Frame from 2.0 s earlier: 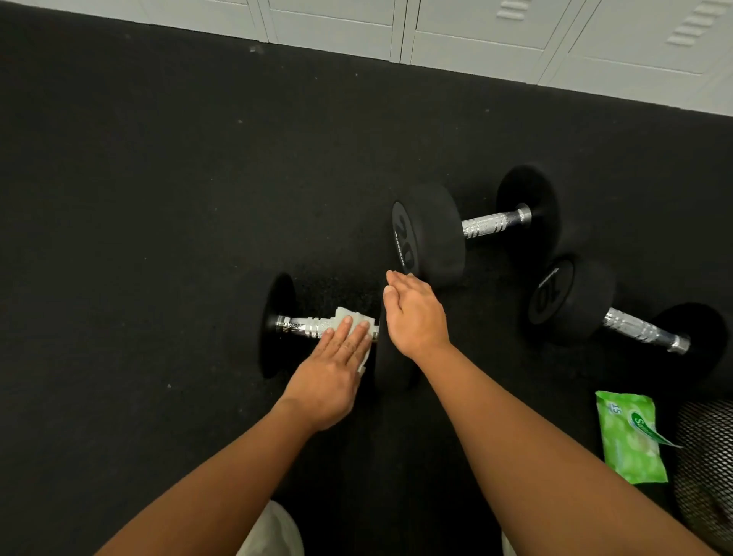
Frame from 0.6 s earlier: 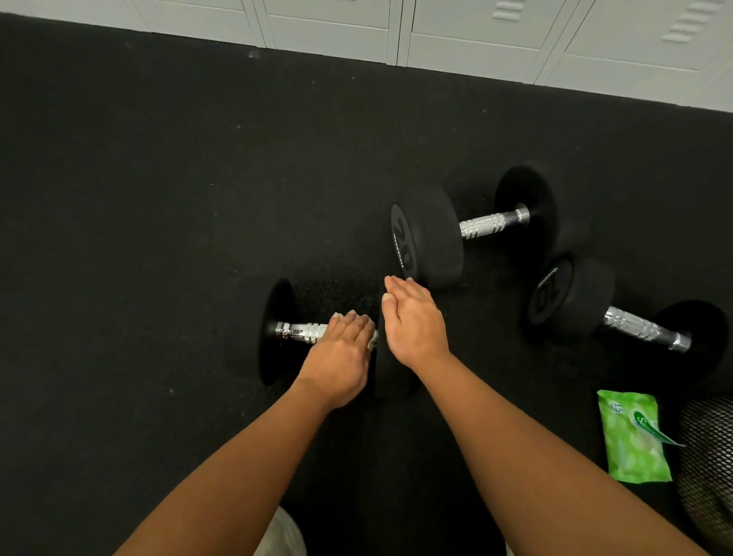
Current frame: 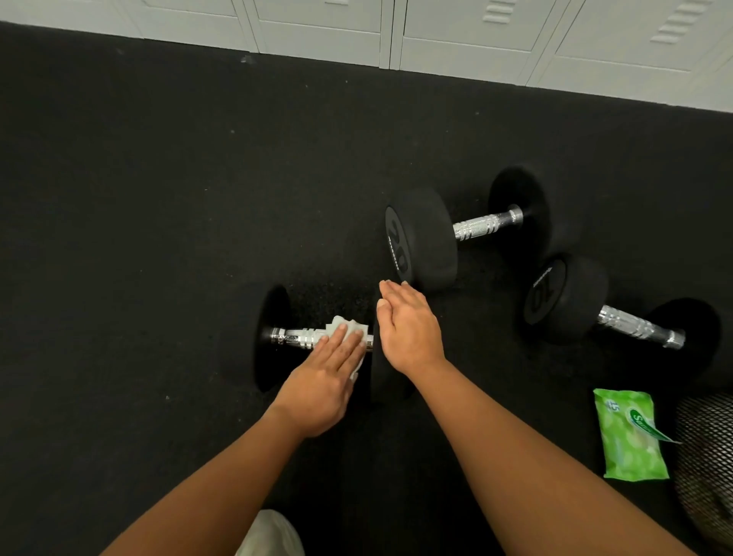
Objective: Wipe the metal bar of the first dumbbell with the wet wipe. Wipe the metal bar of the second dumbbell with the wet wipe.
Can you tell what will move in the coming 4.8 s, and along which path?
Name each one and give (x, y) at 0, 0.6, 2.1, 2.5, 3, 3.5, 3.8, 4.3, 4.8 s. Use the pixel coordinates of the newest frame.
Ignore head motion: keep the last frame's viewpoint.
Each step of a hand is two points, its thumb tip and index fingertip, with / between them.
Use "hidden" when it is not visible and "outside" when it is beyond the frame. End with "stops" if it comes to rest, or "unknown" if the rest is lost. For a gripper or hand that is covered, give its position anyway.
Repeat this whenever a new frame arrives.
white wet wipe: (347, 332) (350, 338) (350, 340) (338, 349) (358, 337) (394, 316) (426, 313) (488, 292) (670, 260)
left hand: (351, 377)/(358, 340) (346, 387)/(356, 349) (361, 385)/(365, 342) (350, 394)/(355, 355) (354, 350)/(349, 360) (391, 266)/(412, 300) (441, 264)/(421, 267) (489, 316)/(459, 261) (584, 276)/(649, 256)
right hand: (384, 297)/(384, 279) (384, 300)/(385, 281) (381, 305)/(382, 284) (379, 299)/(381, 281) (386, 324)/(387, 308) (401, 312)/(394, 261) (437, 296)/(442, 292) (523, 305)/(503, 264) (692, 263)/(715, 240)

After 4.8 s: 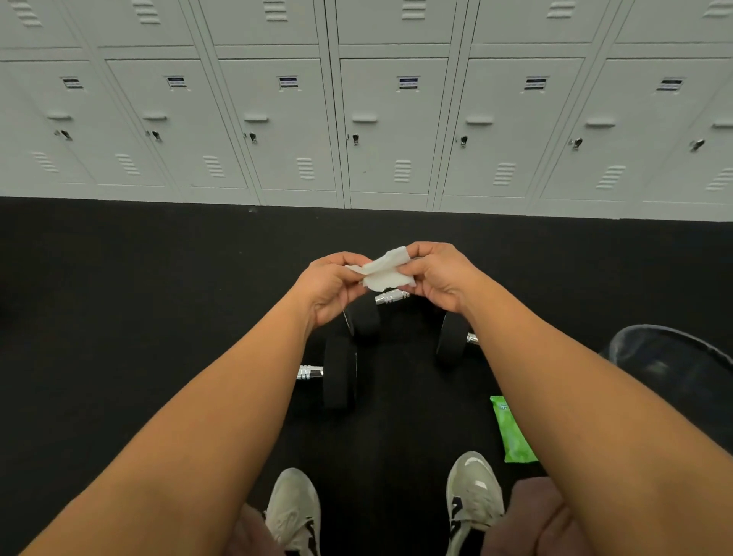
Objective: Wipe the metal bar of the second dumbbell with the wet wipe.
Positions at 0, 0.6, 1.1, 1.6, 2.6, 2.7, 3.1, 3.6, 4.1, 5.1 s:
white wet wipe: (385, 271) (387, 271) (390, 276) (394, 285) (378, 292) (377, 291) (376, 290) (379, 288) (380, 288) (372, 285)
black dumbbell with metal bar: (393, 297) (393, 297) (393, 297) (393, 297) (393, 291) (393, 291) (392, 291) (393, 289) (392, 286) (390, 282)
left hand: (365, 280)/(370, 268) (383, 274)/(380, 260) (369, 273)/(373, 263) (367, 266)/(364, 263) (360, 272)/(355, 268) (360, 273)/(355, 268) (361, 273)/(355, 269) (360, 271)/(355, 268) (356, 262)/(355, 265) (354, 257)/(354, 266)
right hand: (398, 272)/(392, 263) (390, 272)/(395, 257) (399, 276)/(397, 271) (401, 289)/(395, 278) (386, 310)/(374, 291) (387, 306)/(374, 286) (386, 305)/(374, 285) (387, 302)/(378, 283) (387, 306)/(379, 286) (378, 301)/(371, 282)

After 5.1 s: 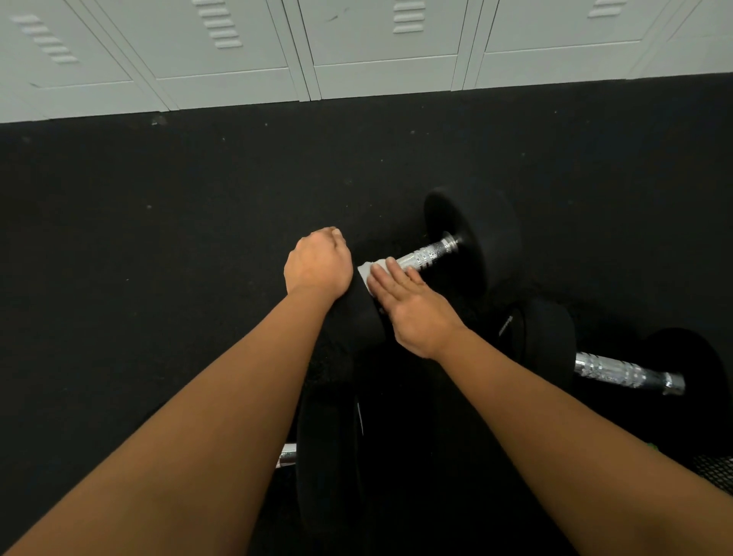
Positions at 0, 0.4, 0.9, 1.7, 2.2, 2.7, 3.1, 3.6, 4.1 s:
white wet wipe: (373, 273) (372, 270) (380, 263) (375, 262) (390, 263) (392, 271) (389, 277) (377, 286) hidden
black dumbbell with metal bar: (407, 263) (404, 260) (404, 258) (404, 259) (407, 263) (409, 271) (412, 279) stops
left hand: (331, 226)/(335, 239) (329, 222)/(333, 236) (328, 218)/(333, 231) (329, 220)/(333, 232) (332, 229)/(340, 242) (339, 244)/(335, 235) (346, 258)/(338, 243) (350, 266)/(339, 248) (350, 267)/(337, 248)
right hand: (388, 304)/(370, 267) (380, 295)/(369, 261) (388, 289)/(378, 255) (391, 288)/(375, 250) (399, 285)/(391, 249) (402, 294)/(390, 258) (404, 294)/(387, 269) (387, 296)/(380, 285) (384, 293)/(377, 288)

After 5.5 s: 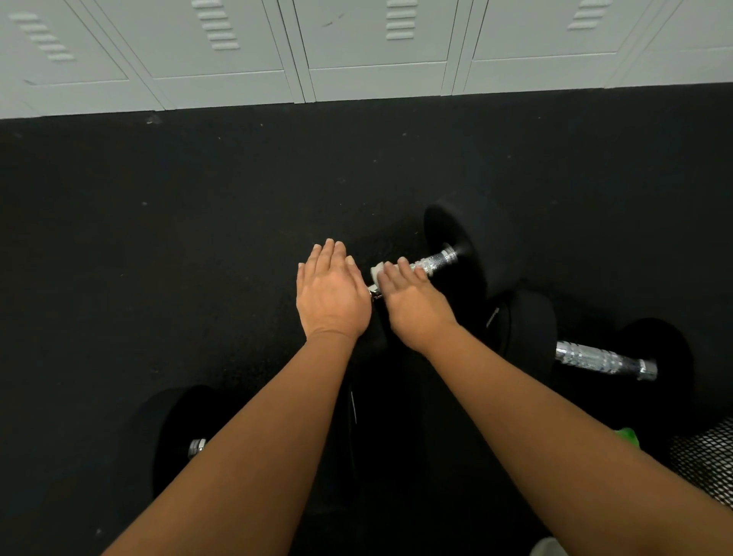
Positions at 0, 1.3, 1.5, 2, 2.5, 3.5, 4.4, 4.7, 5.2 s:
white wet wipe: (380, 273) (381, 288) (389, 280) (384, 286) (379, 287) (375, 279) (378, 276) (384, 283) (414, 272)
left hand: (346, 258)/(334, 241) (345, 256)/(334, 241) (345, 256)/(334, 241) (345, 257)/(335, 240) (345, 258)/(334, 242) (345, 258)/(334, 240) (346, 258)/(335, 242) (347, 256)/(336, 241) (394, 265)/(395, 253)
right hand: (393, 293)/(379, 263) (402, 329)/(387, 304) (404, 312)/(392, 283) (405, 324)/(391, 297) (397, 315)/(378, 283) (392, 285)/(378, 269) (398, 289)/(375, 265) (402, 306)/(382, 276) (432, 258)/(418, 248)

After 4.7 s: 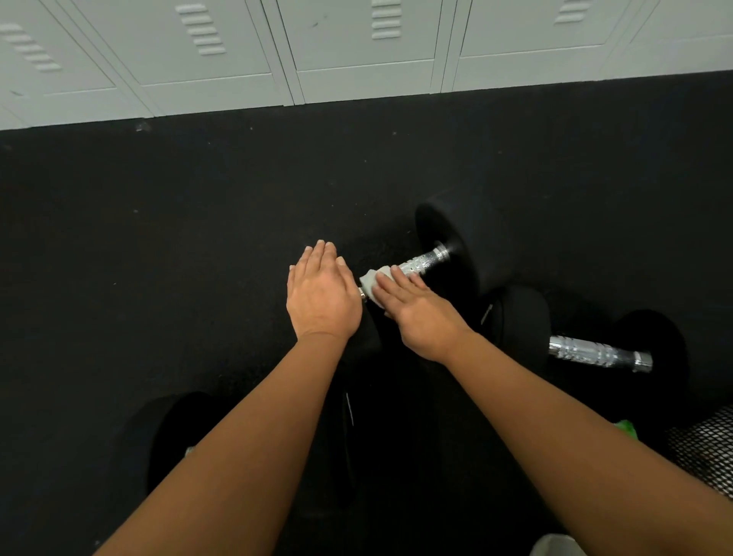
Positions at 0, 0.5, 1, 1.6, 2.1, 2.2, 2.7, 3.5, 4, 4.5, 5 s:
white wet wipe: (376, 283) (404, 271) (406, 240) (404, 250) (424, 248) (423, 248) (421, 248) (429, 243) (426, 248) (424, 246) (431, 242)
left hand: (337, 258)/(326, 243) (384, 265)/(385, 253) (418, 234)/(410, 237) (398, 251)/(400, 237) (429, 268)/(430, 257) (435, 278)/(425, 246) (429, 268)/(422, 239) (430, 270)/(434, 241) (422, 265)/(429, 258) (420, 246)/(426, 249) (431, 272)/(439, 244)
right hand: (395, 306)/(374, 277) (422, 257)/(408, 247) (423, 243)/(402, 228) (456, 214)/(458, 193) (460, 213)/(458, 193) stops

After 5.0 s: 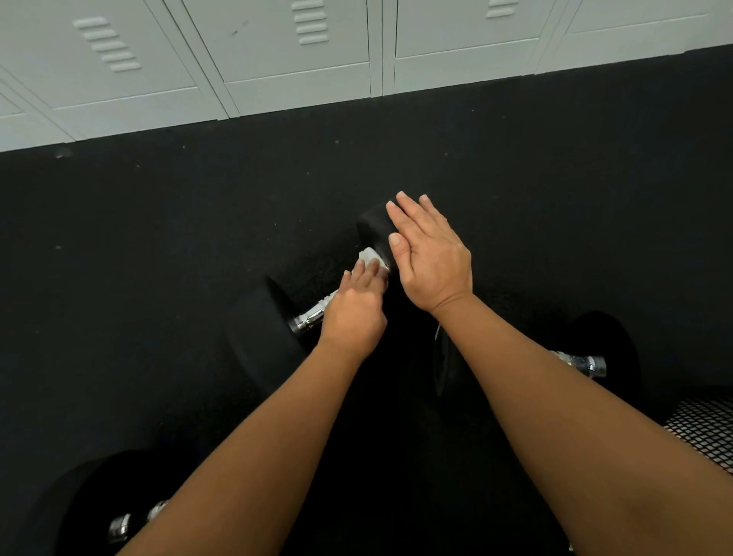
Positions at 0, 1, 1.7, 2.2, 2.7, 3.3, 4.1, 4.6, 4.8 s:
white wet wipe: (372, 260) (366, 268) (340, 257) (344, 254) (352, 249) (363, 253) (365, 261) (372, 272) (378, 274)
black dumbbell with metal bar: (341, 297) (338, 293) (326, 275) (326, 274) (329, 279) (332, 284) (337, 290) (342, 297) (342, 296)
left hand: (374, 293)/(382, 260) (366, 304)/(373, 267) (349, 294)/(348, 256) (353, 288)/(352, 252) (366, 276)/(359, 245) (368, 290)/(369, 251) (364, 300)/(372, 257) (367, 294)/(372, 258) (367, 281)/(372, 277)
right hand: (398, 228)/(395, 202) (387, 215)/(383, 192) (357, 184)/(358, 170) (357, 182)/(357, 169) (363, 191)/(363, 174) (369, 198)/(367, 178) (385, 212)/(379, 188) (391, 230)/(390, 200) (386, 235)/(390, 201)

